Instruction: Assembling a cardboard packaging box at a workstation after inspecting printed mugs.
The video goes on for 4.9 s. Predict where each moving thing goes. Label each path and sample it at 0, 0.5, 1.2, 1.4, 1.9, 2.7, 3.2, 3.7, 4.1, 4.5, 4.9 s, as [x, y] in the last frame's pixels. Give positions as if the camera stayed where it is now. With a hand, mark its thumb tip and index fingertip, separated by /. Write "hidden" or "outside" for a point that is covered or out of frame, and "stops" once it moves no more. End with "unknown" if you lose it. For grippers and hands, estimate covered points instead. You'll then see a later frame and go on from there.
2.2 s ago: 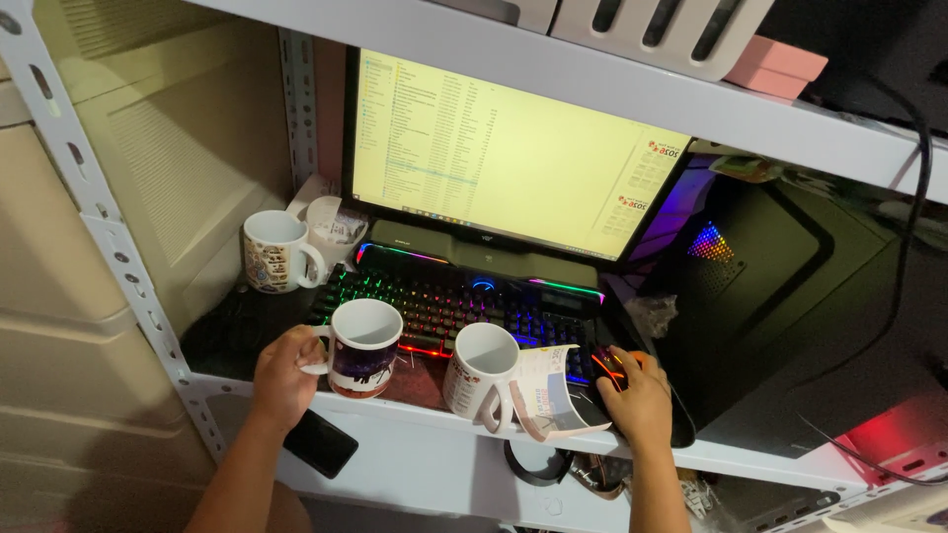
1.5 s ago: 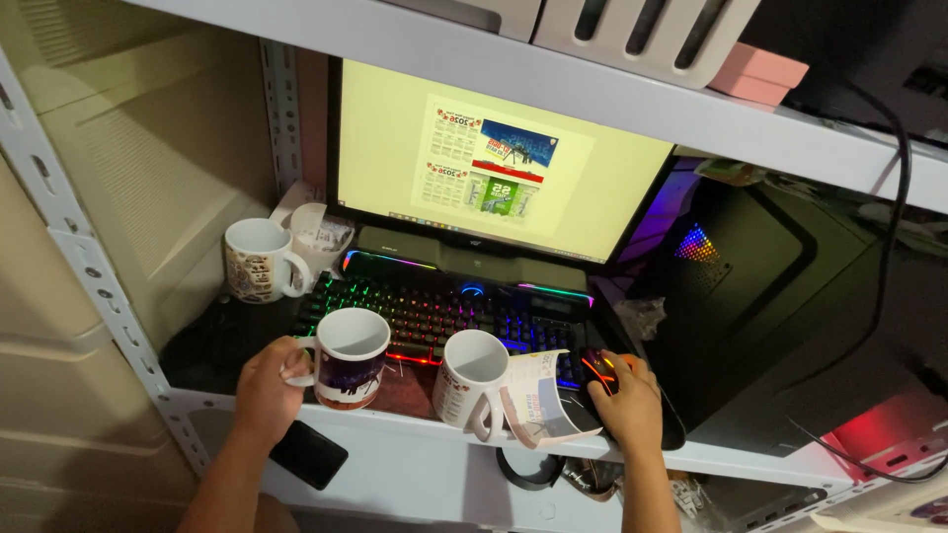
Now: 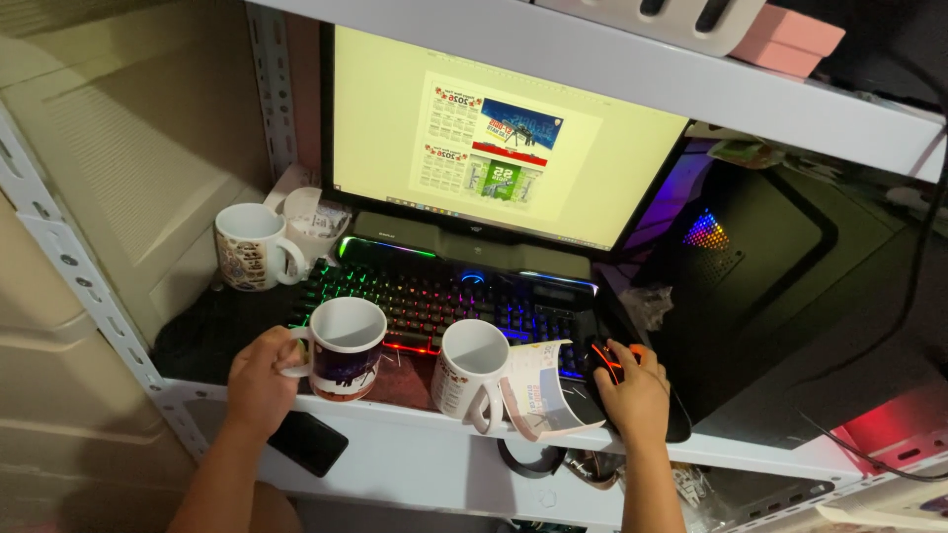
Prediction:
purple, white and red printed mug: [345, 348] [345, 348] [341, 349] [341, 349] [341, 349] [341, 349] [341, 349] [340, 346] [344, 343] [349, 323] [346, 339]
left hand: [288, 337]/[266, 364] [285, 336]/[265, 364] [283, 314]/[300, 318] [296, 308]/[310, 299] [278, 307]/[290, 313] [260, 305]/[279, 300] [246, 302]/[270, 300] [276, 322]/[292, 348] [289, 312]/[293, 342] [296, 277]/[291, 320] [314, 268]/[298, 309]

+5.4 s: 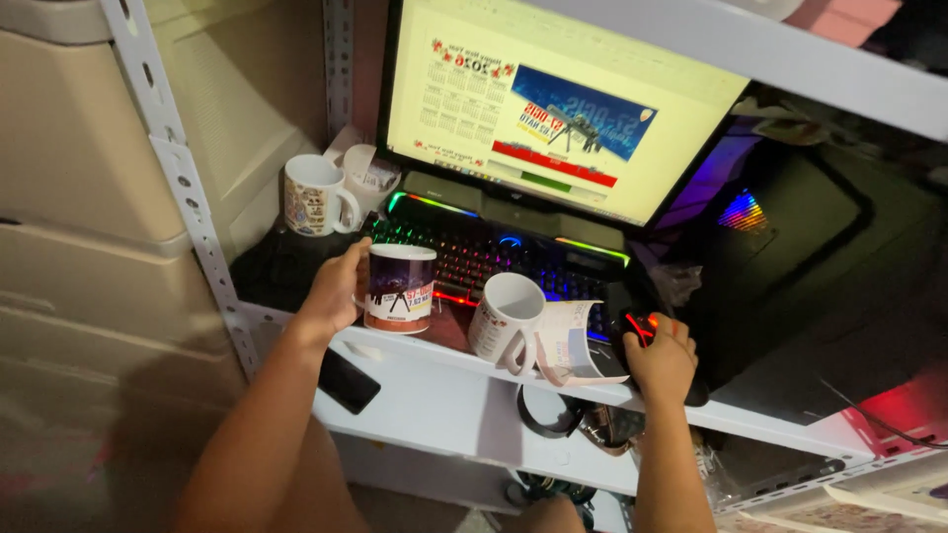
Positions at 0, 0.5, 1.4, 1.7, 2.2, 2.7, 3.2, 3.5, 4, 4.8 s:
right hand: [628, 333]/[653, 319] [629, 332]/[655, 318] [630, 331]/[653, 317] [629, 330]/[653, 316] [628, 331]/[652, 317] [627, 331]/[651, 317] [629, 330]/[652, 317] [630, 331]/[653, 317] [630, 330]/[652, 316] [647, 349]/[656, 344]

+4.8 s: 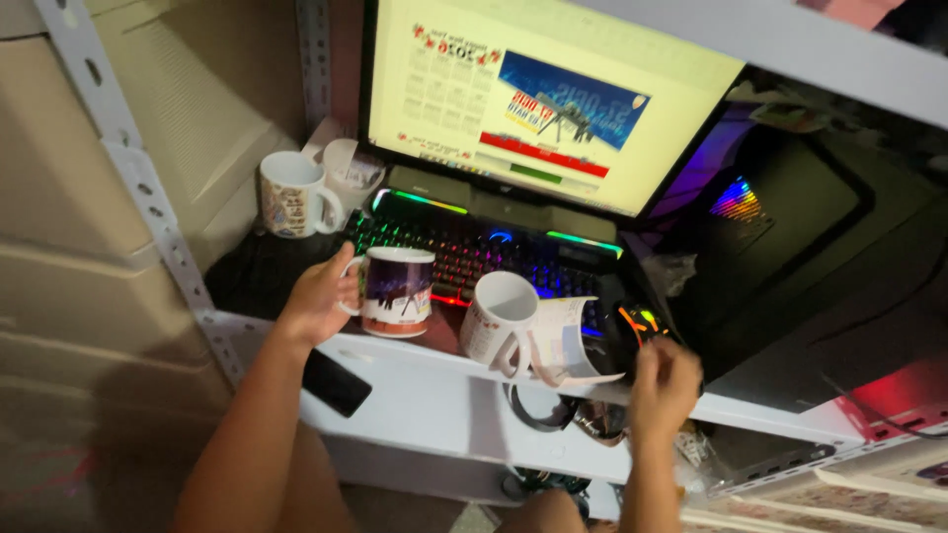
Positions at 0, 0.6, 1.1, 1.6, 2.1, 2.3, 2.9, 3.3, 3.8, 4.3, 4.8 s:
printed transfer paper sheet: [564, 341] [564, 334] [580, 333] [579, 400] [551, 440] [549, 437] [553, 408] [563, 408] [562, 398] [553, 394] [555, 391]
right hand: [645, 343]/[654, 337] [587, 392]/[592, 387] [614, 399]/[634, 382] [632, 421]/[655, 402] [623, 460]/[611, 423] [627, 456]/[606, 424] [635, 428]/[625, 402] [641, 429]/[633, 400] [630, 425]/[623, 393] [618, 419]/[609, 386] [615, 416]/[608, 385]

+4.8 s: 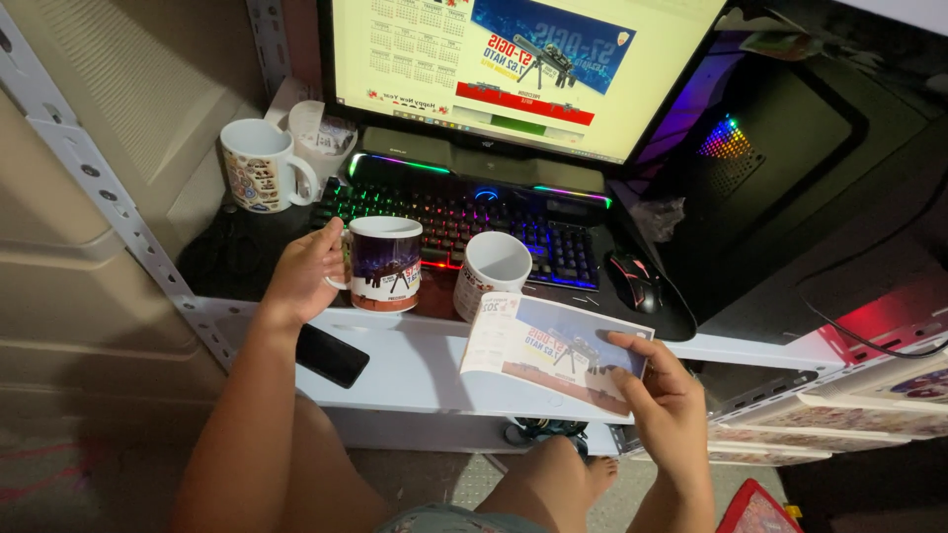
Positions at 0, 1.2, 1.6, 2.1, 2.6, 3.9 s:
purple, white and red printed mug: [385, 264] [384, 262] [383, 263] [384, 262] [384, 262] [381, 163]
printed transfer paper sheet: [555, 351] [552, 350] [550, 352] [554, 343] [554, 344] [576, 348]
left hand: [339, 221]/[323, 254] [339, 221]/[324, 252] [336, 221]/[323, 251] [338, 221]/[325, 253] [338, 220]/[326, 252] [318, 108]/[298, 155]
right hand: [618, 372]/[610, 342] [603, 378]/[610, 338] [594, 384]/[614, 330] [599, 377]/[619, 324] [597, 377]/[620, 324] [627, 386]/[648, 329]

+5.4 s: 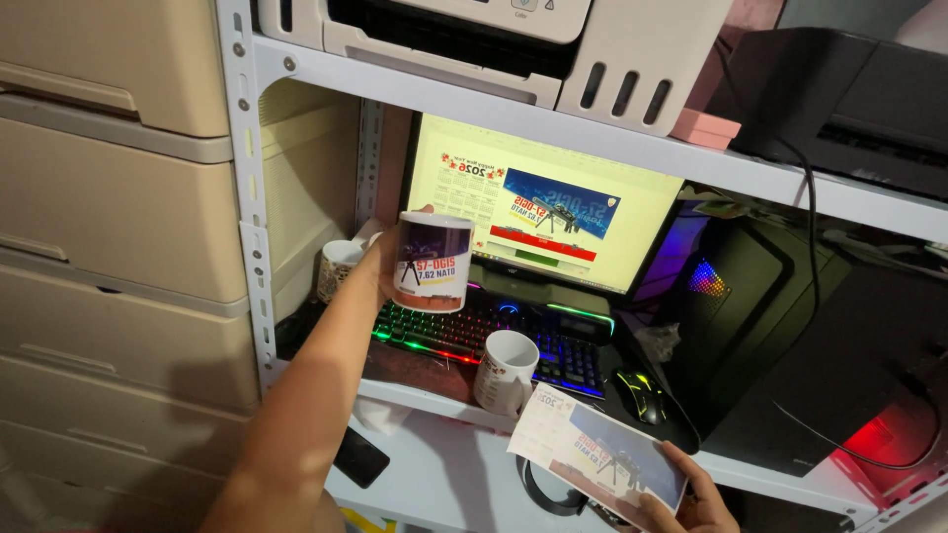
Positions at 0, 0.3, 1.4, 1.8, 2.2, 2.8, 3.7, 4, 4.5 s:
purple, white and red printed mug: [432, 262] [440, 264] [413, 227] [407, 235] [404, 237] [418, 247] [492, 424] [501, 444] [479, 449]
printed transfer paper sheet: [598, 456] [601, 458] [598, 478] [600, 479] [597, 482] [493, 474] hidden hidden hidden
left hand: [425, 205]/[463, 240] [431, 206]/[468, 250] [385, 188]/[373, 204] [376, 198]/[366, 211] [374, 200]/[363, 215] [383, 208]/[386, 221] [459, 392]/[439, 405] [463, 388]/[455, 405] [461, 391]/[491, 416]
right hand: [640, 499]/[660, 451] [640, 499]/[662, 454] [641, 518]/[659, 471] [644, 517]/[661, 470] [639, 520]/[654, 472] [537, 495]/[550, 476] [561, 457]/[531, 386] [575, 445]/[534, 392] [573, 452]/[522, 400]

